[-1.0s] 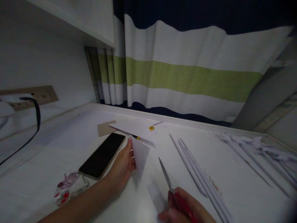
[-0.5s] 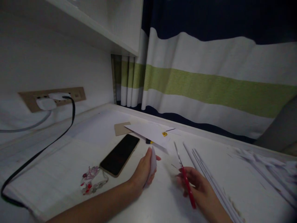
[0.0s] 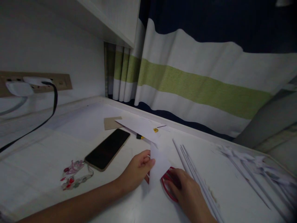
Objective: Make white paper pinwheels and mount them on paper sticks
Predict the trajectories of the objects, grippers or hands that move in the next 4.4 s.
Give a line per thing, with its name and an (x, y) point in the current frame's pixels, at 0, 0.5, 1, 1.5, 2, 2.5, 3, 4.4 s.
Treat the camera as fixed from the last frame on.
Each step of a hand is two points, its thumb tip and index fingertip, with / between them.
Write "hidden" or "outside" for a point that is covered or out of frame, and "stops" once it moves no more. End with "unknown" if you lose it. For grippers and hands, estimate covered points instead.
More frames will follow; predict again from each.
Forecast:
red-handled scissors: (166, 180) (164, 171) stops
small white paper square: (159, 166) (164, 184) (168, 180) (173, 192) (176, 187) (177, 189) (178, 189) (178, 191)
left hand: (159, 162)/(159, 162) (164, 174)/(170, 172) (170, 184)/(172, 186) (170, 197)/(177, 203) (173, 197)/(179, 186) (171, 193)/(177, 185) (168, 194)/(176, 189) (169, 192)/(170, 196)
right hand: (169, 182)/(167, 174) (175, 183)/(174, 171) (183, 188)/(177, 184) (171, 187)/(170, 190) (181, 182)/(179, 185) (182, 184)/(180, 188) (183, 186)/(182, 190) (183, 182)/(185, 189)

